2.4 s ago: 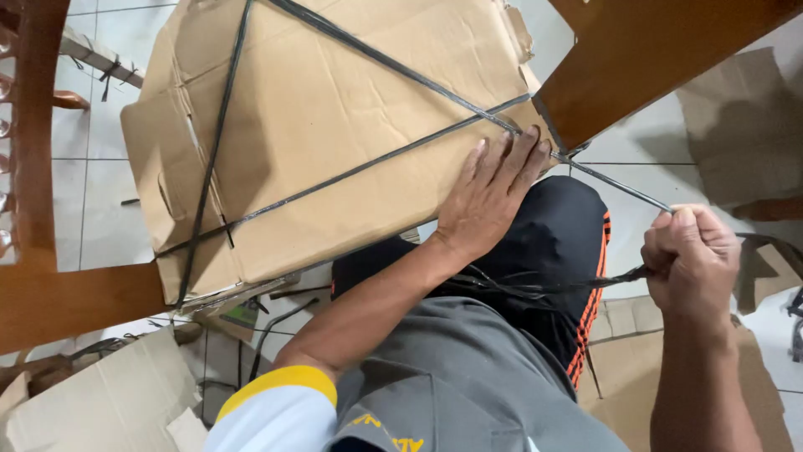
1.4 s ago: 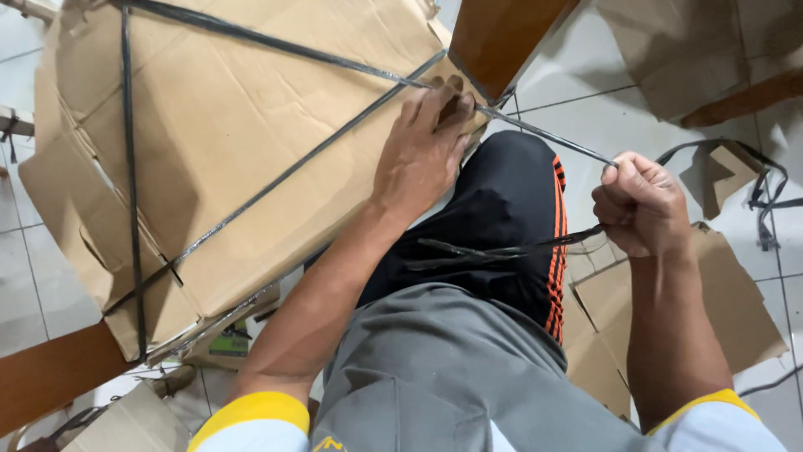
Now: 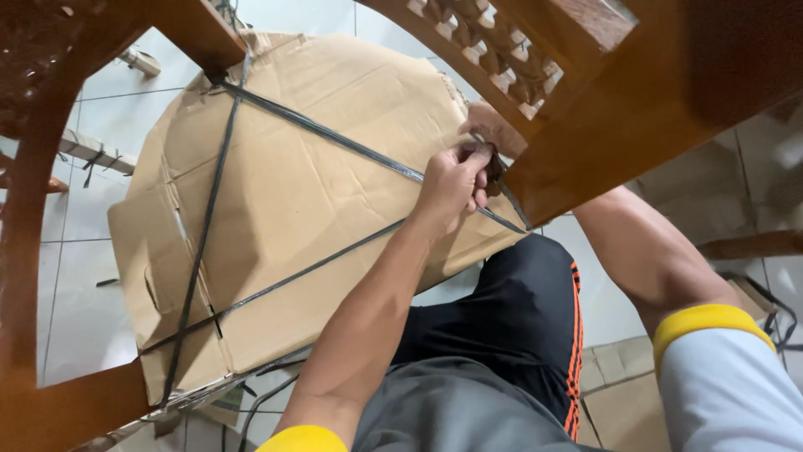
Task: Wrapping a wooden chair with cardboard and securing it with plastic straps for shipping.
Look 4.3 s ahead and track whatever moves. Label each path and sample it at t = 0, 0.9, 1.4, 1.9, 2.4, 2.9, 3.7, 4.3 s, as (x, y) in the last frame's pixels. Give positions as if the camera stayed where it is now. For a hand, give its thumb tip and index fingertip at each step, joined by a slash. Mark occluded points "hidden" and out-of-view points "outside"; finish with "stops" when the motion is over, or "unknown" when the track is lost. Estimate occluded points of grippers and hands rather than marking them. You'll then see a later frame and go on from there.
black plastic strap: (487, 161) (428, 199) (392, 267) (363, 291) (334, 248) (255, 184) (243, 172) (236, 188)
left hand: (485, 147)/(489, 152) (401, 196)/(408, 204) (343, 283)/(350, 296) (293, 298)/(307, 308) (166, 296)/(165, 296) (233, 210)/(216, 215) (241, 194)/(234, 192) (225, 191)/(238, 201)
right hand: (462, 123)/(452, 128) (617, 232)/(598, 231) (414, 256)/(410, 245) (411, 270)/(399, 275) (356, 252)/(359, 249) (263, 202)/(275, 202) (269, 163)/(274, 167) (253, 188)/(257, 191)

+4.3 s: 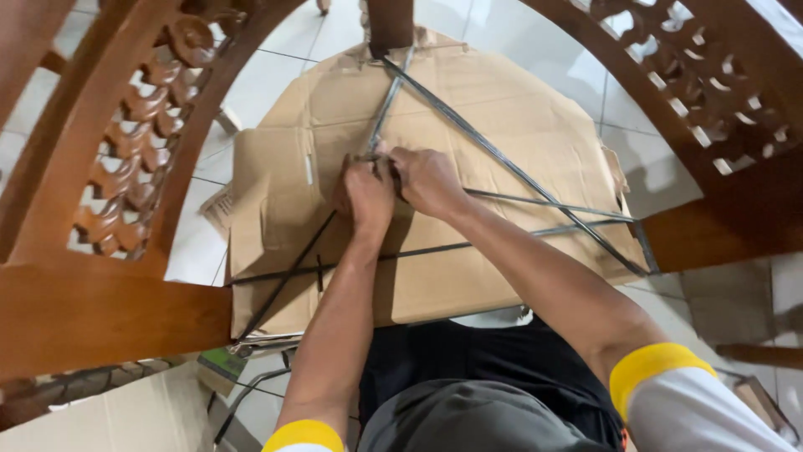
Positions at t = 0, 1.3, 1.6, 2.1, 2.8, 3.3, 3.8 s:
black plastic strap: (383, 158) (513, 244) (515, 236) (547, 252) (599, 229) (526, 242) (495, 244)
left hand: (378, 158)/(381, 171) (577, 234)/(572, 215) (552, 235)/(546, 220) (574, 243)/(564, 235) (581, 228)/(583, 227) (595, 231)/(594, 222) (595, 232)/(598, 205)
right hand: (397, 164)/(395, 168) (416, 255)/(407, 256) (423, 267)/(419, 247) (447, 297)/(457, 302) (429, 281)/(438, 281) (628, 225)/(621, 204) (594, 211)/(579, 194)

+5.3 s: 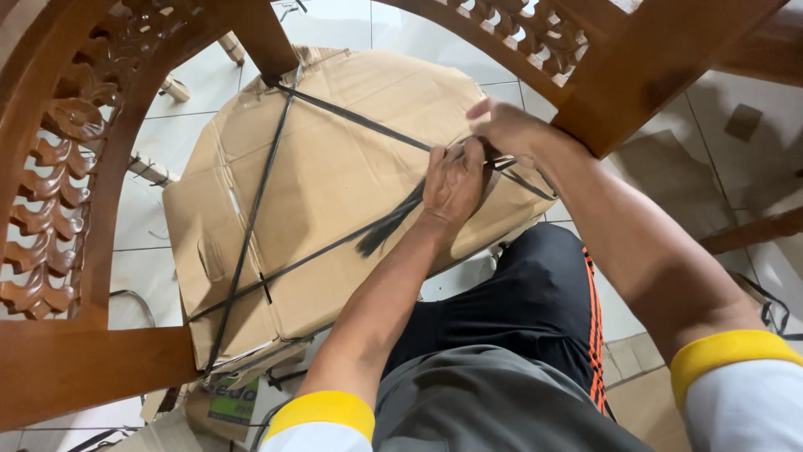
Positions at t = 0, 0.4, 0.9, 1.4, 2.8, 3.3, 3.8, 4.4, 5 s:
black plastic strap: (487, 166) (442, 194) (471, 213) (464, 233) (482, 168) (475, 190) (480, 181) (479, 213) (488, 178)
left hand: (479, 157)/(477, 144) (488, 169)/(486, 156) (484, 183)/(485, 175) (483, 173)/(482, 157) (480, 176)/(470, 157) (490, 182)/(481, 128) (476, 193)/(472, 162) (463, 302)/(457, 289) (484, 183)/(478, 163)
right hand: (480, 124)/(475, 109) (490, 170)/(473, 159) (418, 278)/(405, 265) (493, 153)/(481, 129) (479, 94)/(465, 78) (408, 237)/(392, 221) (401, 255)/(390, 227) (501, 212)/(487, 210) (488, 223)/(477, 191)

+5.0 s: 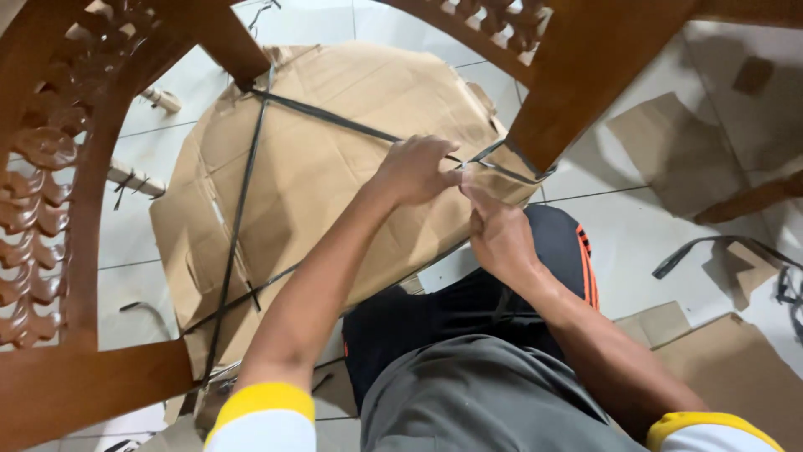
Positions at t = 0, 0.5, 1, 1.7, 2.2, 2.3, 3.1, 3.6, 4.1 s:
black plastic strap: (467, 168) (467, 167) (455, 177) (448, 180) (452, 179) (450, 176) (462, 195) (448, 204) (454, 167)
left hand: (462, 174)/(456, 153) (462, 178)/(459, 178) (467, 156)/(468, 143) (461, 151)/(444, 127) (464, 159)/(450, 131) (460, 162)/(452, 133) (466, 176)/(443, 174) (459, 182)/(457, 189) (453, 173)/(441, 175)
right hand: (470, 215)/(457, 183) (468, 224)/(455, 208) (450, 233)/(442, 215) (475, 151)/(430, 101) (475, 157)/(479, 154) (476, 170)/(481, 165) (466, 276)/(474, 284) (454, 282)/(455, 290) (446, 302)/(451, 283)

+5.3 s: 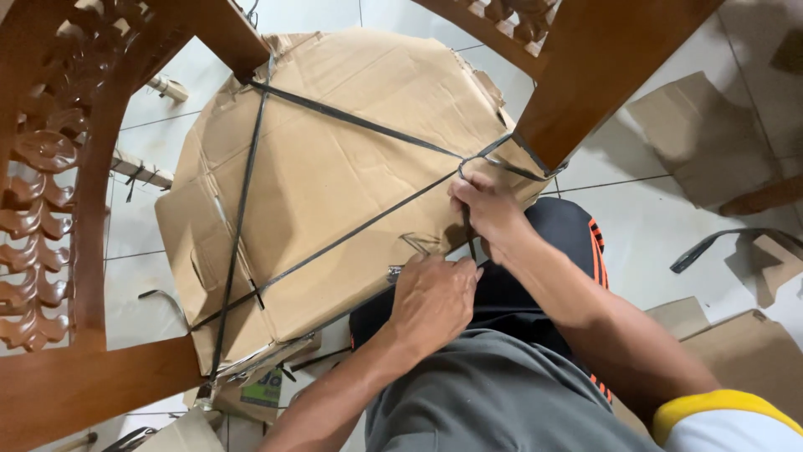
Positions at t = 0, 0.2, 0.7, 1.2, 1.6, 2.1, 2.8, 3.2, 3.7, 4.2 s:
black plastic strap: (464, 169) (464, 169) (465, 161) (463, 156) (453, 162) (447, 173) (443, 176) (440, 177) (433, 178) (440, 172)
left hand: (474, 273)/(464, 285) (463, 249)/(443, 262) (455, 185)/(446, 170) (450, 174)/(444, 142) (436, 170)/(426, 143) (435, 182)/(429, 186) (435, 170)/(432, 164) (440, 172)/(432, 161) (435, 167)/(427, 158) (431, 167)/(425, 157)
right hand: (454, 182)/(457, 197) (467, 185)/(454, 194) (454, 221)/(457, 233) (418, 240)/(421, 243) (406, 240)/(414, 243) (471, 237)/(454, 214) (458, 211)/(453, 196) (468, 171)/(457, 159) (462, 180)/(458, 182) (459, 179)/(453, 172)

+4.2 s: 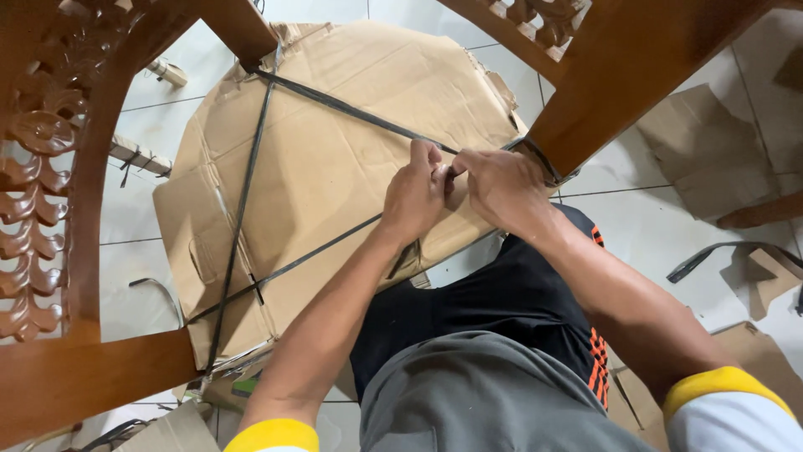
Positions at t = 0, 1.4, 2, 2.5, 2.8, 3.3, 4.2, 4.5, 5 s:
black plastic strap: (449, 175) (458, 171) (453, 168) (453, 176) (463, 163) (449, 174) (439, 176) (459, 171) (463, 170)
left hand: (441, 169)/(435, 159) (451, 188)/(442, 164) (451, 167)/(446, 182) (446, 172)/(445, 167) (444, 171)/(428, 156) (444, 169)/(435, 154) (438, 163)/(418, 153) (447, 175)/(445, 168) (447, 184)/(448, 182)
right hand: (468, 182)/(461, 174) (423, 224)/(413, 219) (471, 235)/(453, 208) (470, 243)/(450, 218) (485, 190)/(476, 180) (462, 181)/(455, 171) (445, 167)/(448, 170) (452, 127)/(456, 130) (459, 110)/(458, 116)

